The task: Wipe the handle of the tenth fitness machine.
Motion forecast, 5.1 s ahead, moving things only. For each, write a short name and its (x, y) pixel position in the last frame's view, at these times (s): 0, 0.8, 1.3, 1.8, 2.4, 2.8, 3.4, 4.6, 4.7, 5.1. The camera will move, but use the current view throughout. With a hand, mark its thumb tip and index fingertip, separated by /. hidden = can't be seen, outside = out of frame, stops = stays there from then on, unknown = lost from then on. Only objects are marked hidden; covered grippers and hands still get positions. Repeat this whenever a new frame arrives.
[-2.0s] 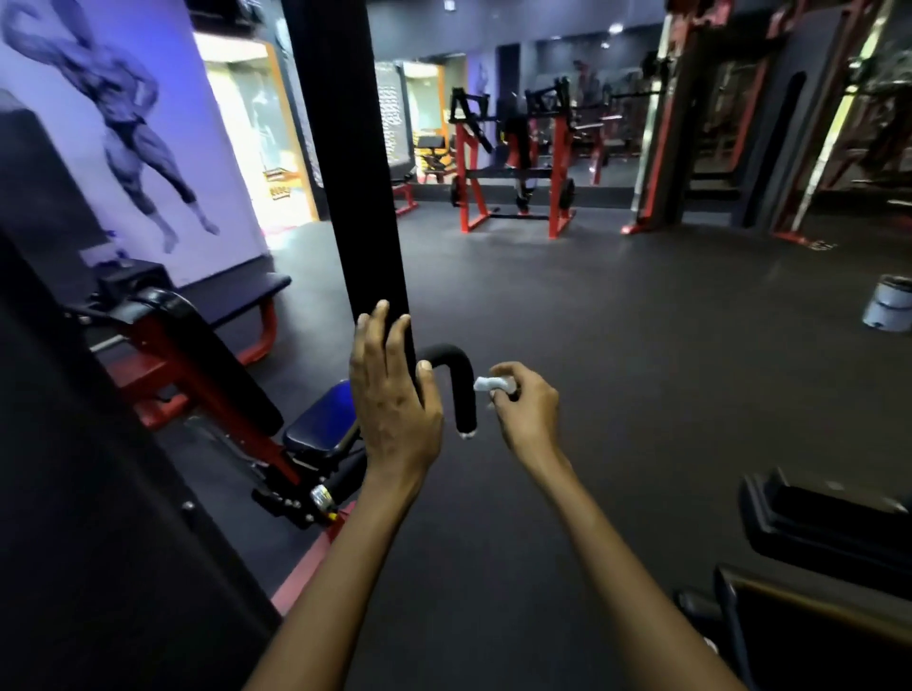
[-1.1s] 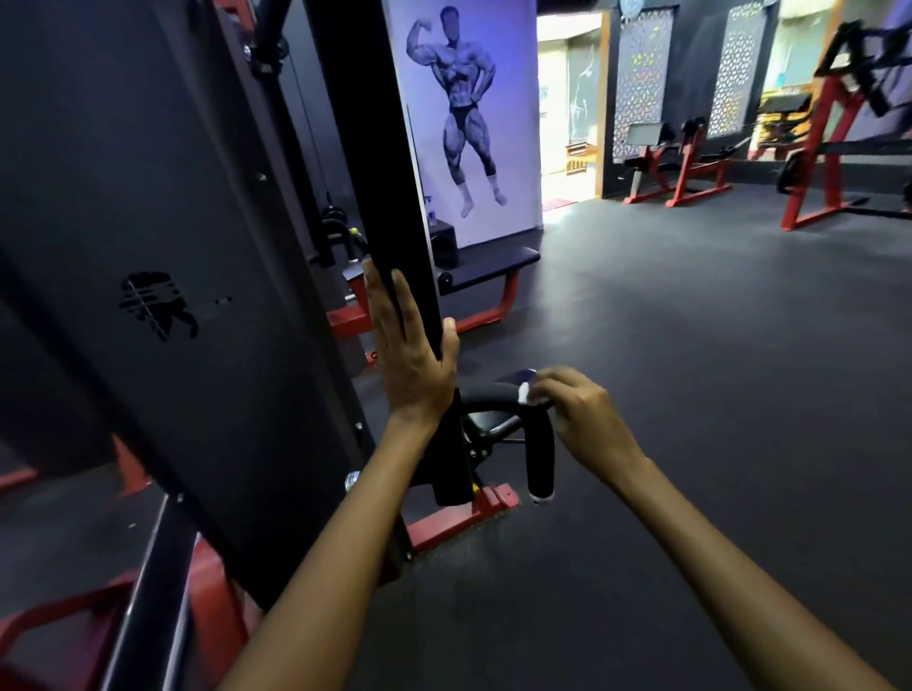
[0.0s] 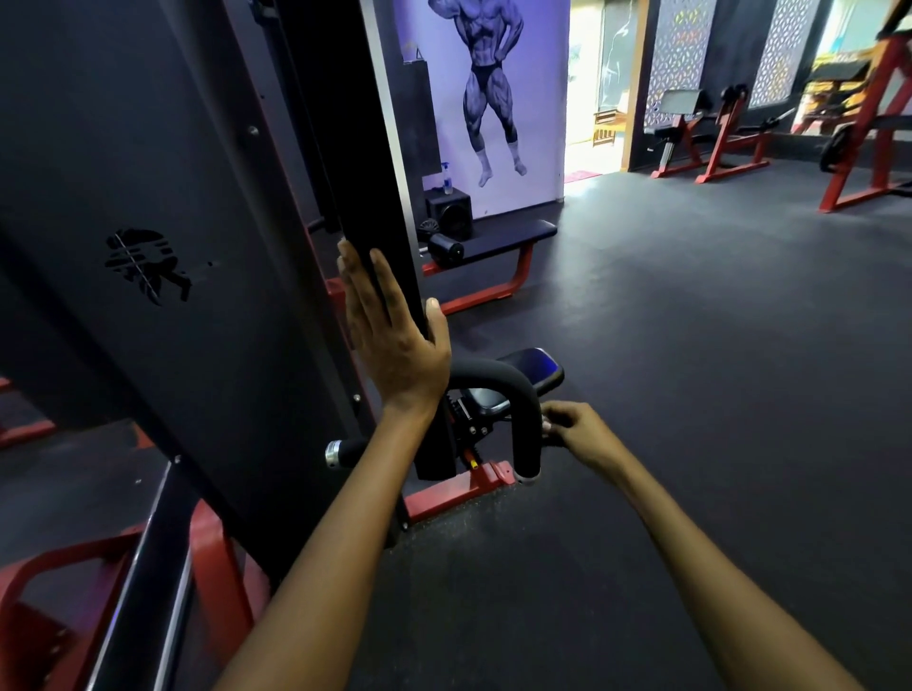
small crumpled white wipe: (544, 423) (484, 356) (517, 380) (497, 328) (546, 387) (528, 372) (507, 431) (536, 463) (566, 421) (537, 389)
left hand: (427, 293)/(362, 249) (427, 316)/(380, 282) (430, 312)/(377, 279) (428, 313)/(380, 279) (428, 314)/(378, 280) (428, 313)/(377, 278) (426, 319)/(378, 285) stops
right hand: (541, 425)/(524, 418) (514, 367)/(500, 349) (527, 396)/(526, 382) (522, 347)/(503, 321) (570, 403)/(553, 389) (549, 397)/(527, 382) (528, 428)/(506, 423) (545, 476)/(537, 457) (555, 428)/(549, 409) (562, 411)/(542, 401)

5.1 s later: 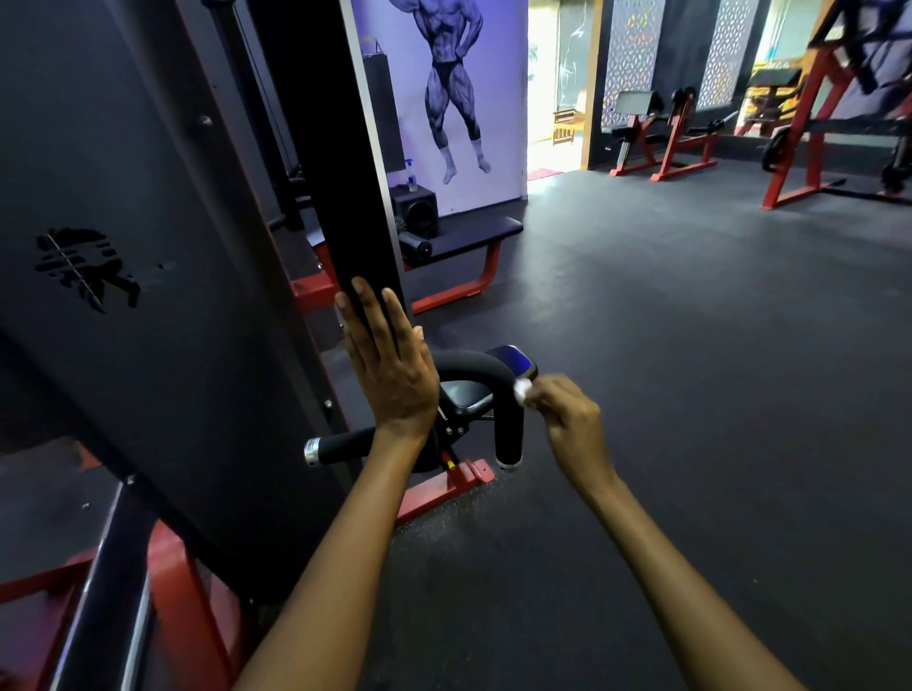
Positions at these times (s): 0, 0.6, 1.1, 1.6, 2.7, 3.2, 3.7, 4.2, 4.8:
small crumpled white wipe: (523, 390) (522, 348) (514, 343) (510, 354) hidden (506, 360) (519, 426) (458, 473) (338, 527)
left hand: (408, 321)/(361, 287) (410, 322)/(365, 287) (410, 323)/(367, 287) (411, 323)/(368, 287) (412, 335)/(376, 292) (425, 337)/(383, 294) (428, 341)/(385, 299) (390, 431)/(390, 372) (286, 461)/(303, 427)
right hand: (549, 412)/(530, 403) (508, 343)/(501, 325) (526, 351)/(507, 339) (505, 357)/(493, 346) (446, 355)/(434, 349) (519, 374)/(505, 357) (524, 448)/(514, 438) (458, 478)/(455, 471) (340, 523)/(339, 521)

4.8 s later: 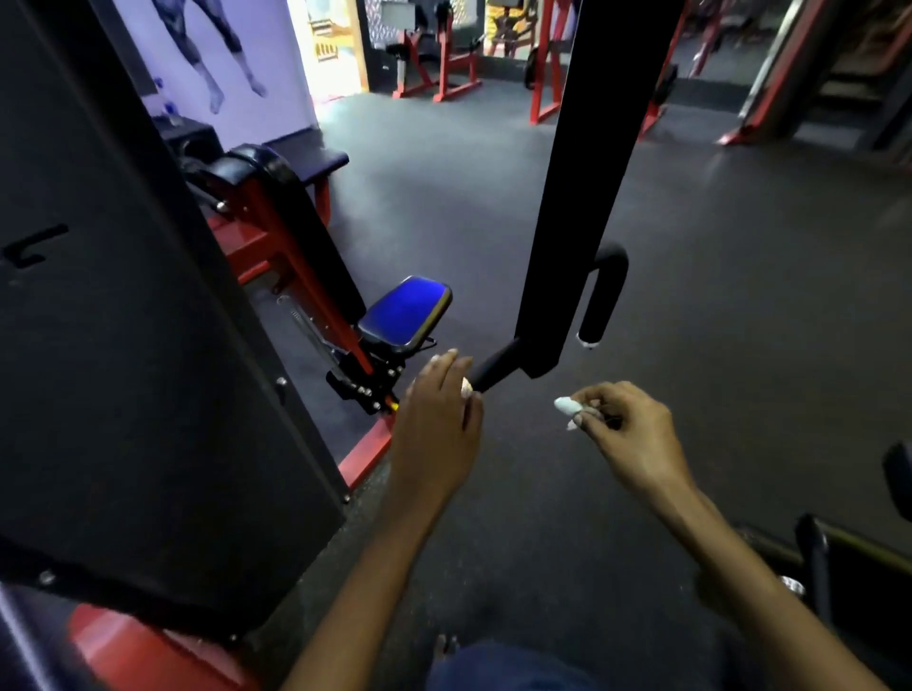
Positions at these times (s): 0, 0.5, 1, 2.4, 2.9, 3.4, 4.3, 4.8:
small crumpled white wipe: (571, 410) (535, 358) (511, 346) (478, 382) (523, 372) (508, 368) (478, 351) (467, 362)
left hand: (473, 386)/(463, 352) (468, 305)/(474, 277) (550, 217)/(573, 180) (557, 232)/(546, 159) (575, 254)/(595, 202) (568, 260)/(571, 209) (555, 254)/(559, 209) (563, 255)/(569, 211)
right hand: (570, 407)/(571, 405) (544, 365)/(541, 357) (508, 356)/(498, 360) (499, 384)/(489, 379) (508, 385)/(502, 383) (511, 378)/(512, 390) (477, 361)/(475, 348) (471, 374)/(467, 367)

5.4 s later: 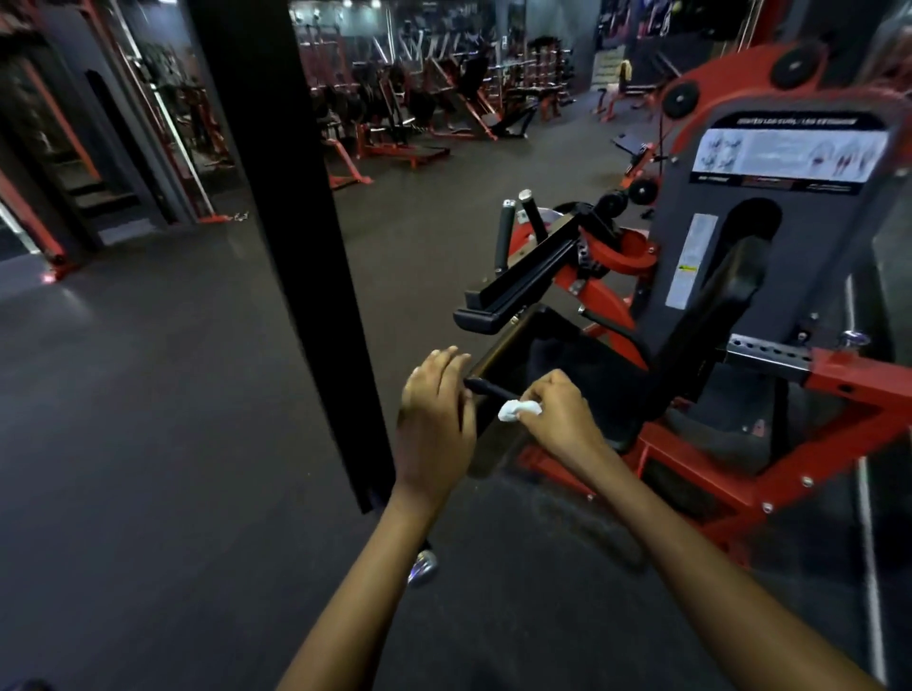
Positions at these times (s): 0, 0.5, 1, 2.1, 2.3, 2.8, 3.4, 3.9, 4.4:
small crumpled white wipe: (517, 410) (508, 346) (409, 285) (54, 304) outside outside outside hidden hidden
left hand: (462, 387)/(462, 357) (473, 357)/(452, 342) (379, 289)/(363, 287) (30, 317)/(3, 327) outside outside unknown
right hand: (517, 403)/(527, 409) (515, 337)/(510, 337) (412, 271)/(406, 272) (57, 290)/(52, 295) outside outside outside unknown

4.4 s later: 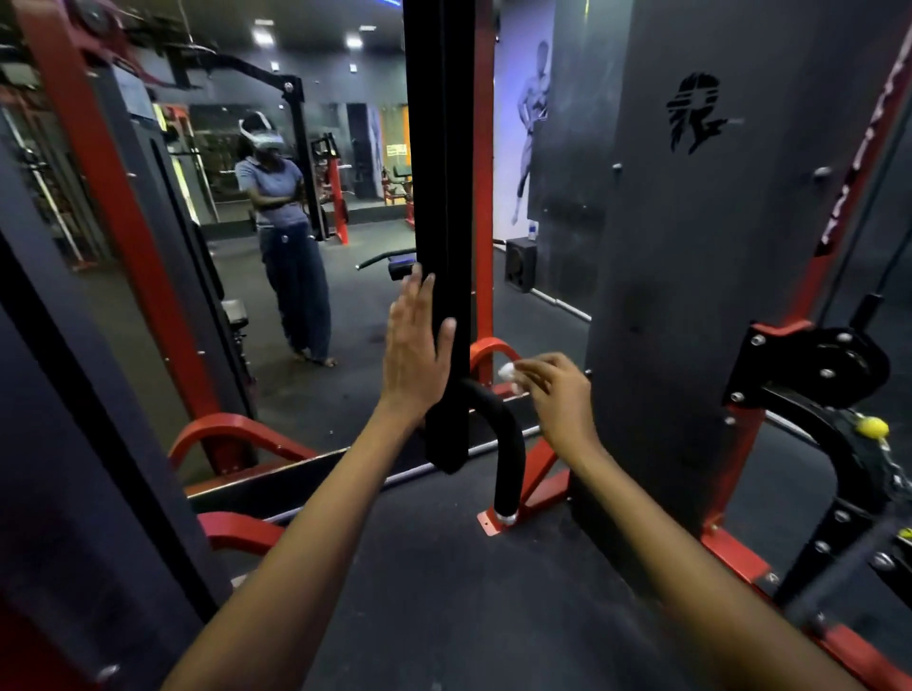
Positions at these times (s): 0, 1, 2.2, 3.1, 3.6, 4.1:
small crumpled white wipe: (509, 373) (511, 423) (463, 388) (503, 390) (526, 449) (510, 442)
left hand: (449, 315)/(426, 273) (454, 304)/(436, 262) (452, 313)/(431, 270) (459, 332)/(436, 298) (452, 340)/(432, 305) (451, 344)/(434, 306)
right hand: (526, 384)/(517, 374) (514, 417)/(502, 411) (477, 397)/(469, 390) (521, 407)/(505, 391) (524, 435)/(517, 429) (520, 443)/(508, 443)

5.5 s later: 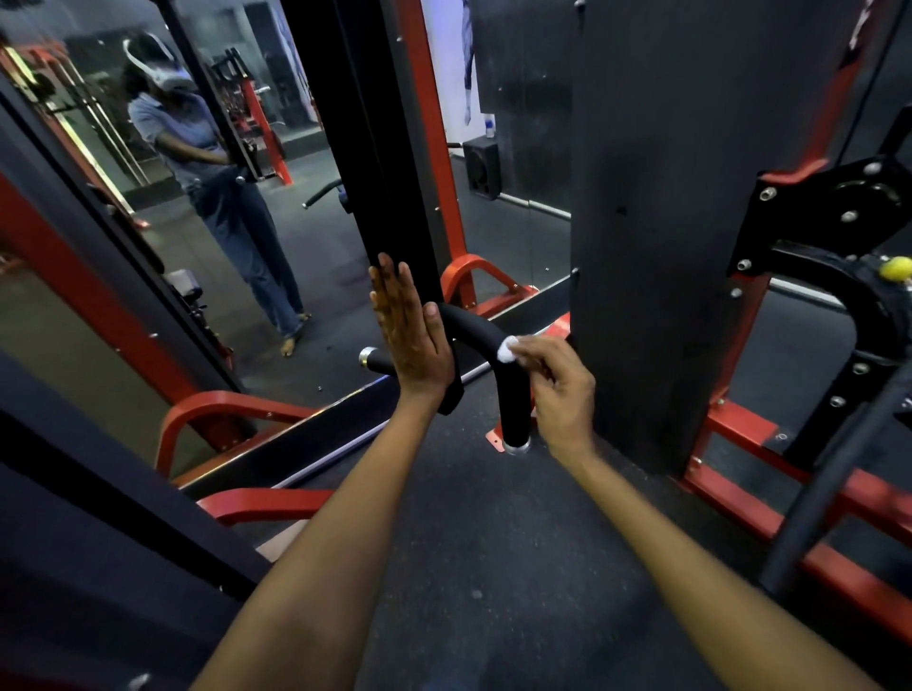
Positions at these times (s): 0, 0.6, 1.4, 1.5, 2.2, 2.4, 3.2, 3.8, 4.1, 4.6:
small crumpled white wipe: (507, 349) (505, 394) (490, 308) (464, 306) (497, 350) (516, 420) (561, 376) (518, 346) (506, 336) (486, 397)
left hand: (422, 294)/(391, 255) (416, 297)/(379, 259) (434, 262)/(404, 207) (430, 265)/(402, 213) (418, 277)/(396, 221) (418, 279)/(394, 225) (414, 279)/(390, 226) (414, 284)/(400, 231) stops
right hand: (530, 366)/(514, 347) (504, 415)/(494, 398) (508, 315)/(496, 303) (498, 320)/(473, 302) (512, 365)/(498, 363) (542, 422)/(521, 416) (560, 381)/(553, 367) (518, 350)/(509, 339) (510, 362)/(505, 357) (512, 402)/(489, 394)

